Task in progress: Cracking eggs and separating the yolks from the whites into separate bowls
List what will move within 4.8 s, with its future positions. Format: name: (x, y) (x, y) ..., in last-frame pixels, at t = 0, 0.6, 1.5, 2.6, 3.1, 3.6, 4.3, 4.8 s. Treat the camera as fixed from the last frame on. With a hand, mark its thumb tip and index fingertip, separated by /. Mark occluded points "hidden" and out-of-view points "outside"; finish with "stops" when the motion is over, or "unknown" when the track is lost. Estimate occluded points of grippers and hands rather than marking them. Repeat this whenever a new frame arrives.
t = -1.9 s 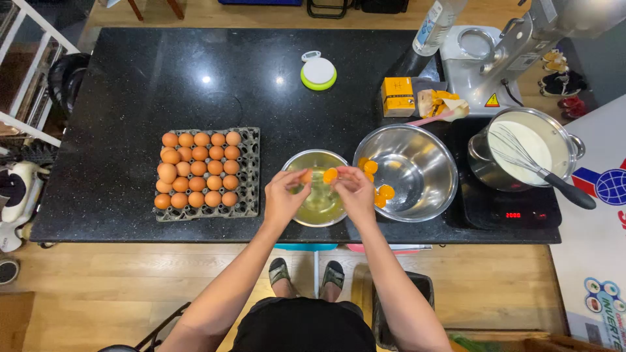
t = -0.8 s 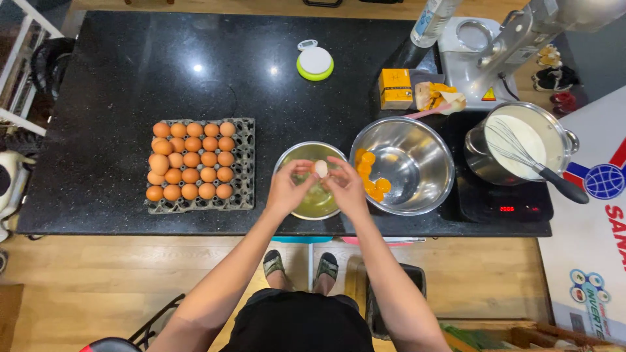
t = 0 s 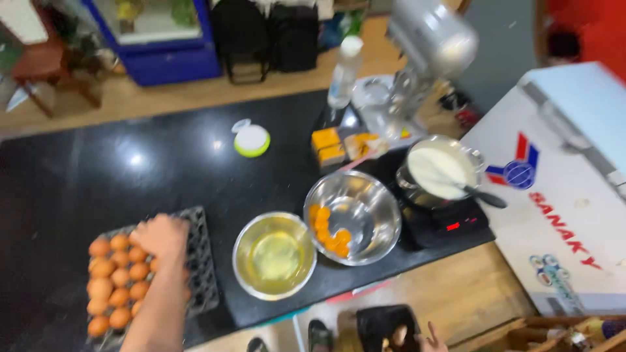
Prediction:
brown egg: (250, 245) (299, 260) (282, 256) (279, 254) (280, 246) (283, 245) (286, 239) (283, 239)
left hand: (177, 222)/(168, 227) (310, 257)/(300, 247) (283, 264)/(281, 247) (277, 257)/(270, 246) (271, 254)/(263, 241) (278, 252)/(276, 238) (283, 246)/(275, 232) (273, 246)/(265, 231)
right hand: (418, 343)/(412, 332) (299, 274)/(298, 248) (287, 250)/(295, 245) (290, 253)/(290, 235) (293, 248)/(296, 231) (293, 248)/(296, 235) (286, 248)/(294, 229) (295, 249)/(297, 231)

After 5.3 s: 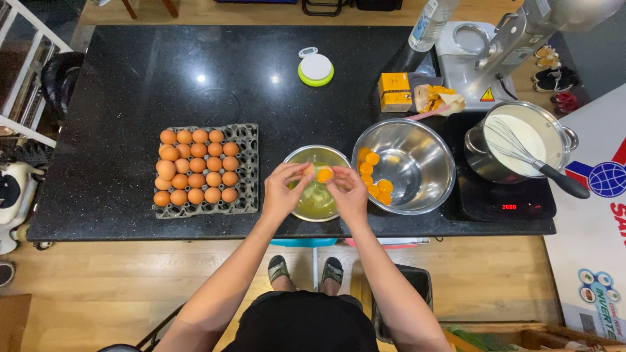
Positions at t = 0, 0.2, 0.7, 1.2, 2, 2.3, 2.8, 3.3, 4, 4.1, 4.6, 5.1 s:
brown egg: (318, 173) (324, 172) (308, 177) (324, 165) (405, 283) hidden hidden hidden hidden hidden hidden hidden
brown egg: (231, 149) (231, 149) (231, 149) (231, 149) (232, 139) (324, 192) (342, 195) (326, 186) (322, 184) (320, 183) (328, 173) (323, 173)
left hand: (314, 177)/(310, 163) (307, 181)/(304, 168) (307, 180)/(302, 168) (321, 169)/(316, 157) (231, 138)/(225, 138) (329, 200)/(314, 179) (315, 197)/(310, 188) (322, 194)/(320, 178) (317, 190)/(316, 175) (316, 187)/(313, 174) (310, 179)/(308, 167) (316, 178)/(312, 162)
right hand: (326, 183)/(333, 168) (333, 179)/(339, 163) (368, 172)/(372, 160) (328, 171)/(332, 157) (443, 292)/(449, 284) (347, 222)/(355, 202) (338, 204)/(339, 191) (324, 195)/(327, 179) (323, 192)/(327, 175) (328, 190)/(331, 172) (337, 183)/(338, 163) (330, 183)/(334, 165)

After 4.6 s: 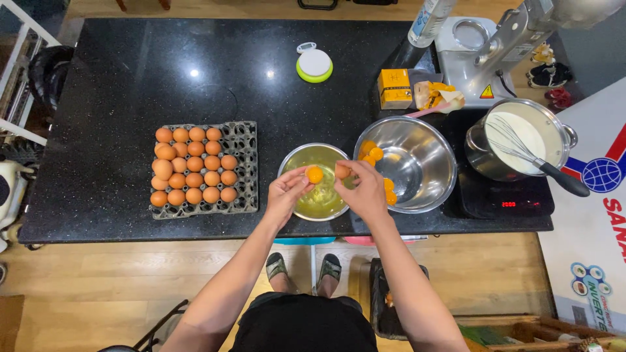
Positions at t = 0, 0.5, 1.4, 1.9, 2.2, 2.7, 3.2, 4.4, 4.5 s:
brown egg: (328, 173) (323, 173) (326, 165) (326, 168) (320, 168) (318, 176) (310, 187) (294, 175) (308, 173)
left hand: (309, 180)/(307, 167) (315, 179)/(311, 162) (317, 175)/(313, 159) (310, 173)/(307, 161) (309, 171)/(306, 158) (313, 176)/(309, 163) (292, 180)/(288, 173) (295, 176)/(291, 168) (311, 175)/(308, 166)
right hand: (337, 183)/(338, 163) (329, 183)/(333, 165) (334, 170)/(339, 155) (329, 176)/(335, 159) (333, 180)/(336, 160) (328, 185)/(329, 166) (319, 192)/(313, 177) (370, 169)/(376, 156) (373, 174)/(377, 160)

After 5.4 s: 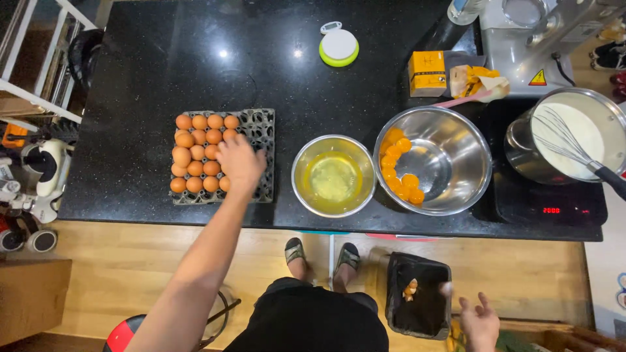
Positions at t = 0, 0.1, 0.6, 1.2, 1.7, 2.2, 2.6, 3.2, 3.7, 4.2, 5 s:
brown egg: (446, 288) (422, 292) hidden hidden hidden hidden hidden hidden hidden hidden hidden
brown egg: (245, 150) (245, 149) (304, 182) (351, 191) (338, 188) (332, 187) (332, 188) (335, 185) (339, 177) stops
left hand: (263, 149)/(240, 142) (255, 152)/(234, 144) (311, 186)/(291, 163) (330, 197)/(322, 186) (336, 197)/(335, 176) (334, 194)/(329, 176) (335, 195)/(329, 178) (332, 186)/(326, 173) (331, 182)/(329, 165) (325, 176)/(324, 160) (331, 179)/(330, 161)
right hand: (462, 298)/(480, 295) (461, 286)/(471, 281) (333, 209)/(342, 183) (353, 202)/(351, 179) (340, 197)/(344, 179) (334, 195)/(336, 177) (333, 197)/(335, 179) (342, 190)/(343, 173) (345, 186)/(347, 163) (351, 180)/(353, 161) (351, 176)/(348, 167)

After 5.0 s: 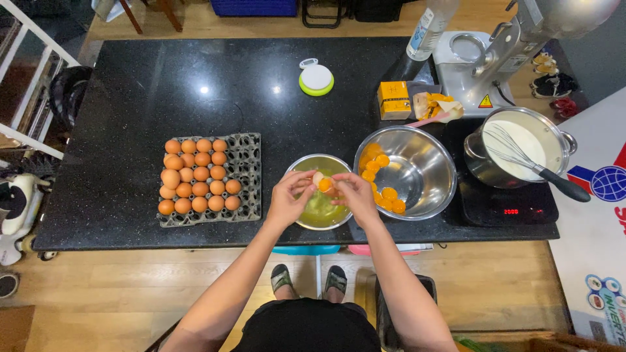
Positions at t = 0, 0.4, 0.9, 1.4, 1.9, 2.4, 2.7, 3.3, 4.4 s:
brown egg: (322, 182) (334, 184) (318, 178) (314, 186) (303, 192) (289, 189) (310, 191) (310, 193) (293, 201)
left hand: (317, 187)/(315, 171) (302, 168)/(302, 153) (312, 185)/(307, 170) (304, 180)/(299, 168) (295, 193)/(290, 181) (288, 194)/(283, 183) (292, 193)/(288, 182) (293, 195)/(289, 185) (280, 197)/(275, 187)
right hand: (334, 185)/(332, 177) (338, 183)/(338, 176) (326, 177)/(328, 170) (327, 188)/(324, 185) (309, 205)/(309, 189) (317, 191)/(317, 180) (325, 202)/(321, 187) (338, 202)/(326, 192) (305, 208)/(294, 202)

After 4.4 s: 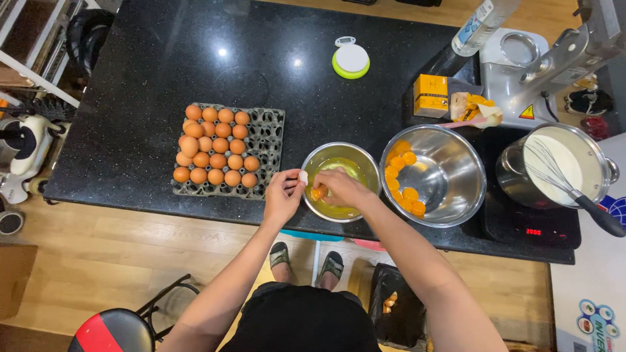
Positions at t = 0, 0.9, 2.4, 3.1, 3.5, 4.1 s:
brown egg: (315, 189) (337, 178) (335, 175) (422, 168) (455, 242) hidden
left hand: (303, 183)/(299, 171) (327, 182)/(324, 168) (336, 183)/(338, 169) (419, 178)/(421, 163) (449, 229)/(450, 207) (262, 170)/(262, 150)
right hand: (325, 198)/(316, 190) (340, 192)/(336, 172) (406, 191)/(409, 172) (412, 181)/(430, 159) (441, 246)/(464, 238) (443, 251)/(452, 244)

